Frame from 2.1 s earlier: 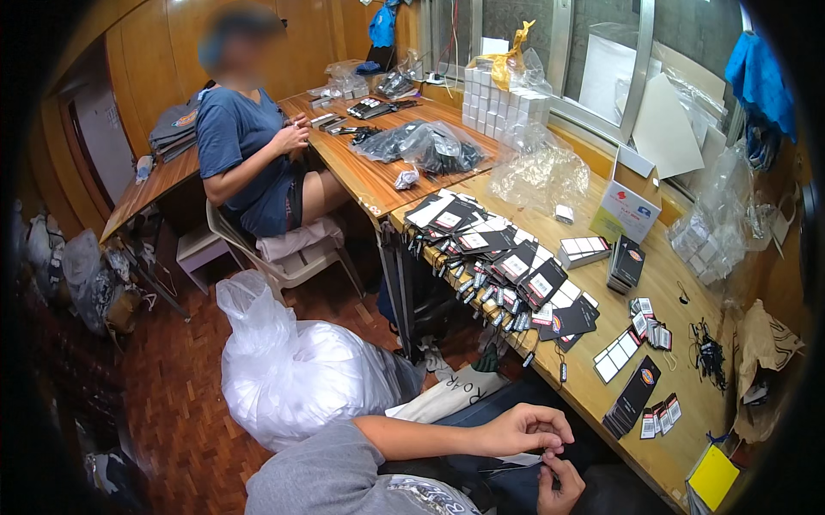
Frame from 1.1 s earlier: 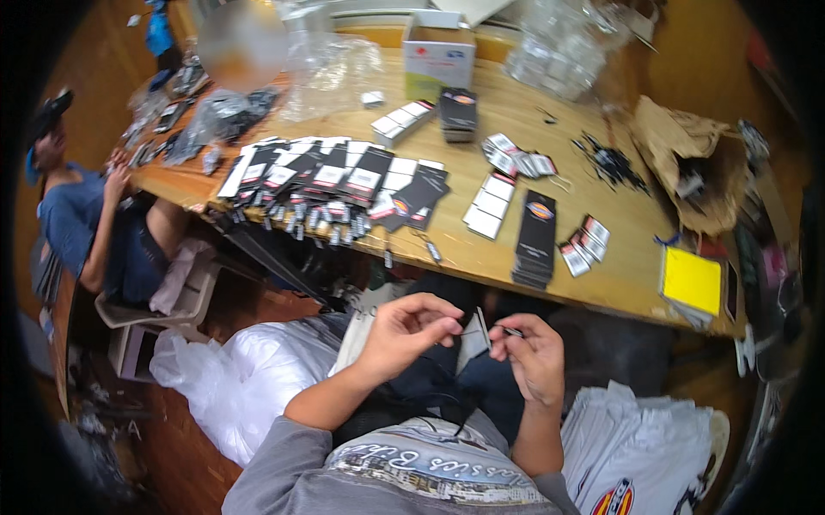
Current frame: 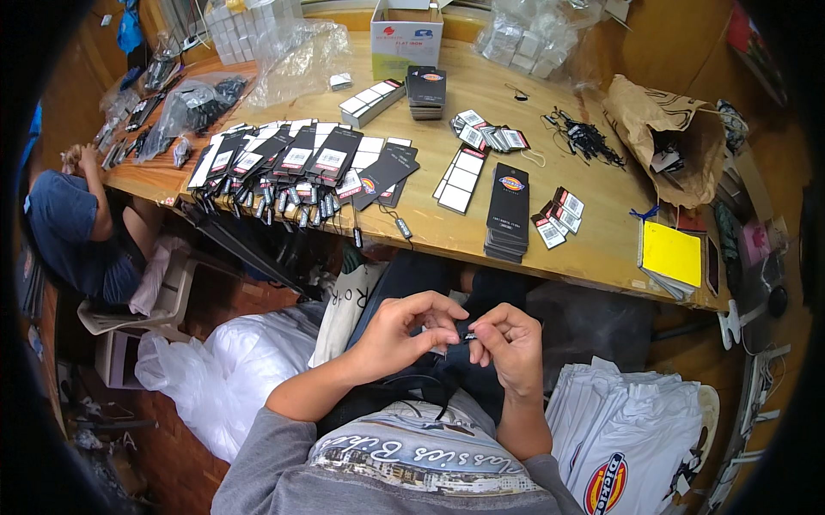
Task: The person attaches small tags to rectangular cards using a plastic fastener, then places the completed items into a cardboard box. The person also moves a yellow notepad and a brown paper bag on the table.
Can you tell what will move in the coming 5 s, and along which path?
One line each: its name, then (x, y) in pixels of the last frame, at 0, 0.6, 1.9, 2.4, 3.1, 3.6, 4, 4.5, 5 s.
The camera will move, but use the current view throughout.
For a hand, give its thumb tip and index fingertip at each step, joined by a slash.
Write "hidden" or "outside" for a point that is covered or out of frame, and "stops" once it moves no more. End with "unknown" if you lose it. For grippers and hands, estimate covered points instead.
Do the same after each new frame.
black and white hang tag set with string: (441, 345) (439, 346) (341, 320) (167, 159) (158, 221) (165, 150) (233, 149) (227, 152) (227, 152)
left hand: (454, 340)/(459, 316) (455, 335)/(462, 309) (308, 304)/(307, 291) (130, 201)/(135, 200) (117, 232)/(119, 227) (137, 174)/(141, 166) (219, 176)/(219, 168) (206, 168)/(211, 157) (387, 89)/(381, 86)
right hand: (480, 325)/(474, 327) (470, 331)/(468, 331) (445, 447)/(437, 436) (459, 403)/(457, 384) (462, 389)/(463, 376) (453, 386)/(457, 375) (433, 387)/(432, 371) outside (517, 282)/(507, 260)

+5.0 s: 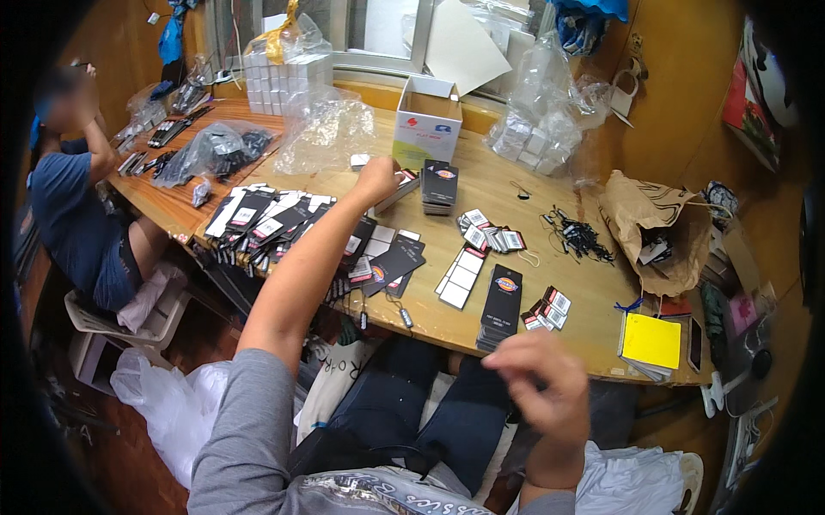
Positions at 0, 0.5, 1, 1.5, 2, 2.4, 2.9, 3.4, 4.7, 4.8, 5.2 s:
stack of long white label cards: (400, 184) (394, 189) (389, 159) (452, 278) (454, 277) stops
black Dickies card: (501, 301) (501, 301) (501, 301) (501, 301) (501, 301) (501, 301) (501, 301) (526, 282) (503, 378) (506, 377) (449, 376)
long white label card: hidden hidden hidden hidden hidden (452, 275) (454, 269) (479, 276) (485, 379) (485, 386) (427, 384)
small barcode tag: hidden hidden hidden hidden hidden hidden hidden hidden (524, 369) (525, 368) (445, 421)
left hand: (402, 178)/(396, 172) (402, 195)/(386, 175) (408, 158)/(385, 152) (470, 275)/(446, 258) (476, 245)/(470, 233) (443, 285)/(472, 244) (444, 280)/(472, 233) (488, 252)/(486, 239) (483, 366)/(468, 365) (488, 363)/(471, 362) (431, 361)/(411, 357)
right hand: (503, 377)/(496, 361) (539, 324)/(544, 306) (542, 325)/(550, 305) (542, 349)/(547, 328) (542, 338)/(546, 319) (501, 312)/(510, 257) (499, 315)/(503, 260) (527, 268)/(533, 241) (536, 365)/(546, 359) (536, 366)/(545, 361) (452, 422)/(454, 415)

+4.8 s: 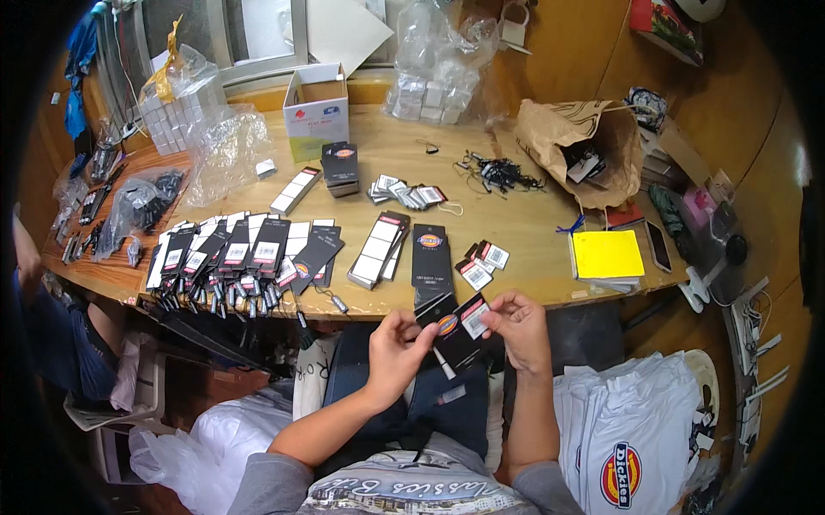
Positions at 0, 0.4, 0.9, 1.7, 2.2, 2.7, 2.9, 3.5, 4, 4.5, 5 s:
black Dickies card: (454, 333) (394, 349) (368, 355) (362, 360) (371, 371) (396, 374) (398, 377) (419, 345) (412, 350) (427, 363) (439, 387)
long white label card: (440, 348) (379, 362) (356, 370) (351, 374) (357, 390) (376, 379) (379, 368) hidden hidden hidden hidden
small barcode tag: (476, 318) (427, 392) (413, 394) (415, 397) (417, 394) (512, 244) (502, 240) (423, 331) (423, 345) (437, 357) (450, 379)
small barcode tag: (451, 394) hidden hidden hidden hidden (511, 264) (503, 257) (492, 255) stops
black string fastener: hidden hidden hidden hidden hidden hidden hidden hidden (497, 170) (521, 152) (501, 295)
left hand: (433, 324)/(417, 328) (373, 339)/(353, 341) (346, 347)/(325, 346) (341, 350)/(322, 346) (353, 349)/(344, 344) (384, 345)/(391, 333) (392, 349)/(399, 341) (410, 329)/(410, 311) (406, 342)/(408, 326) (421, 350)/(423, 338) (438, 371)/(449, 354)
right hand: (485, 313)/(494, 305) (434, 390)/(434, 383) (411, 391)/(411, 376) (417, 394)/(413, 387) (419, 399)/(414, 394) (503, 253)/(503, 250) (500, 240)/(500, 240) (437, 315)/(451, 318) (488, 188)/(492, 184) (525, 145)/(521, 146) (517, 294)/(511, 275)

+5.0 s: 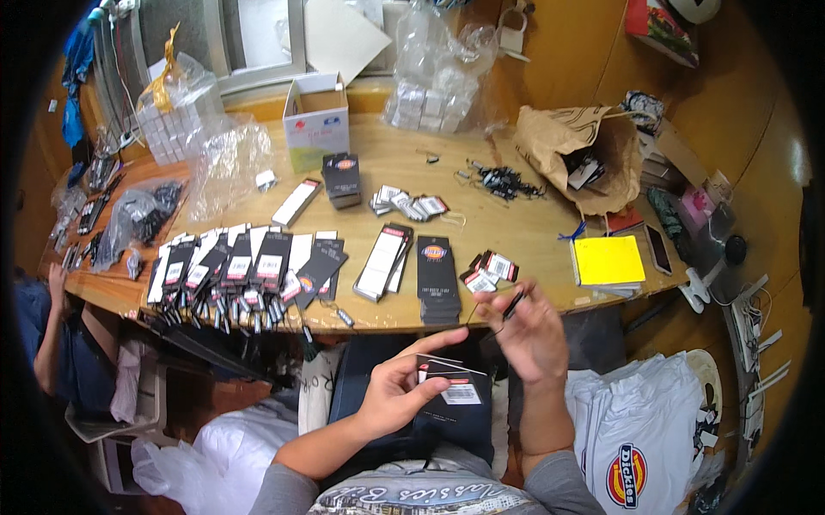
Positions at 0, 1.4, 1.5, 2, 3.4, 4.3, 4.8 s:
black Dickies card: (451, 399) (411, 395) (411, 395) (398, 379) (414, 376) (425, 387) (409, 377)
small barcode tag: (460, 390) (422, 377) (422, 376) (422, 373) (389, 379) (415, 397) (401, 377)
black string fastener: (511, 306) (434, 384) (434, 383) hidden hidden hidden hidden
left hand: (448, 383)/(459, 366) (408, 371)/(409, 360) (409, 372)/(410, 359) (410, 379)/(404, 366) (401, 389)/(401, 364) (405, 399)/(425, 380) (396, 378)/(401, 362)
right hand: (526, 305)/(520, 286) (437, 389)/(435, 385) (435, 388)/(434, 383) (430, 381)/(434, 380) (432, 383)/(440, 381) (435, 383)/(438, 381) (422, 383)/(426, 381)

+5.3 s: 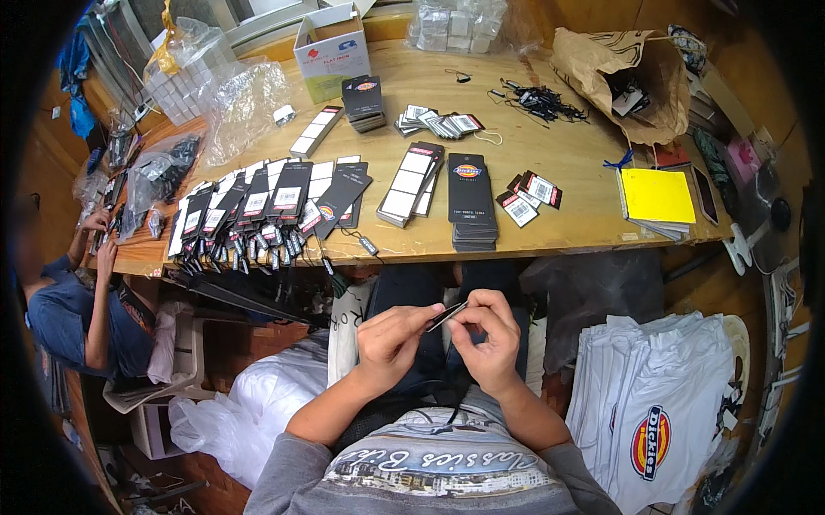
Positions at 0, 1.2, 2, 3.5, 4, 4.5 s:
black Dickies card: (443, 315) (411, 351) (430, 350) (439, 331) (425, 342) (424, 344)
small barcode tag: (438, 317) (426, 340) (441, 344) (433, 334) (419, 341) hidden
black string fastener: hidden hidden hidden (475, 317) (464, 328) (463, 334)
left hand: (421, 325)/(437, 306) (433, 322)/(430, 319) (442, 332)/(439, 325) (425, 320)/(429, 308) (446, 334)/(437, 317) (448, 339)/(442, 314)
right hand: (451, 322)/(459, 317) (440, 329)/(448, 321) (448, 356)/(454, 329) (481, 316)/(482, 309) (471, 327)/(474, 319) (468, 331)/(468, 325)

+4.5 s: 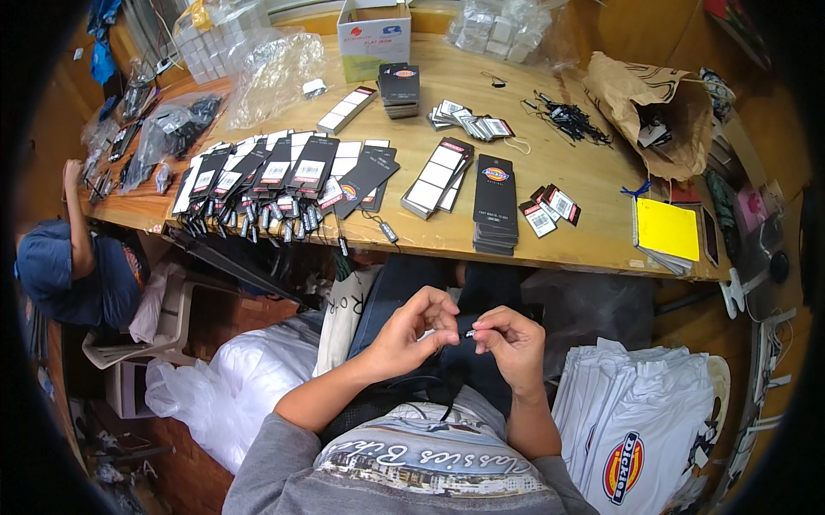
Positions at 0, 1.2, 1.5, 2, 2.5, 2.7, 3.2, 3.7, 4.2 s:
black Dickies card: (438, 339) (304, 294) (316, 179) (360, 176) stops
small barcode tag: (561, 203) (561, 203) (561, 203) hidden hidden hidden hidden (556, 203) (503, 283)
black string fastener: (470, 333) (392, 391) (369, 249) hidden hidden hidden hidden hidden hidden
black Dickies card: (495, 194) (495, 194) (495, 194) (495, 194) (495, 194) (494, 187) (501, 181) (486, 266) (495, 305)
long white label card: hidden hidden hidden (436, 174) (435, 174) (436, 166) (470, 182) (453, 270) (469, 309)
left hand: (456, 337)/(453, 311) (361, 354)/(359, 343) (358, 213)/(358, 207) (375, 188)/(396, 162) (430, 189)/(453, 132) (436, 165)/(448, 116) (478, 156)/(476, 139) (466, 235)/(469, 222) (493, 285)/(493, 271)
right hand: (475, 332)/(477, 326) (425, 416)/(411, 409) (391, 357)/(379, 345) (503, 237)/(505, 207) (495, 206)/(500, 153) (494, 192)/(498, 146) (504, 148)/(505, 133) (565, 216)/(576, 204) (510, 253)/(512, 238)

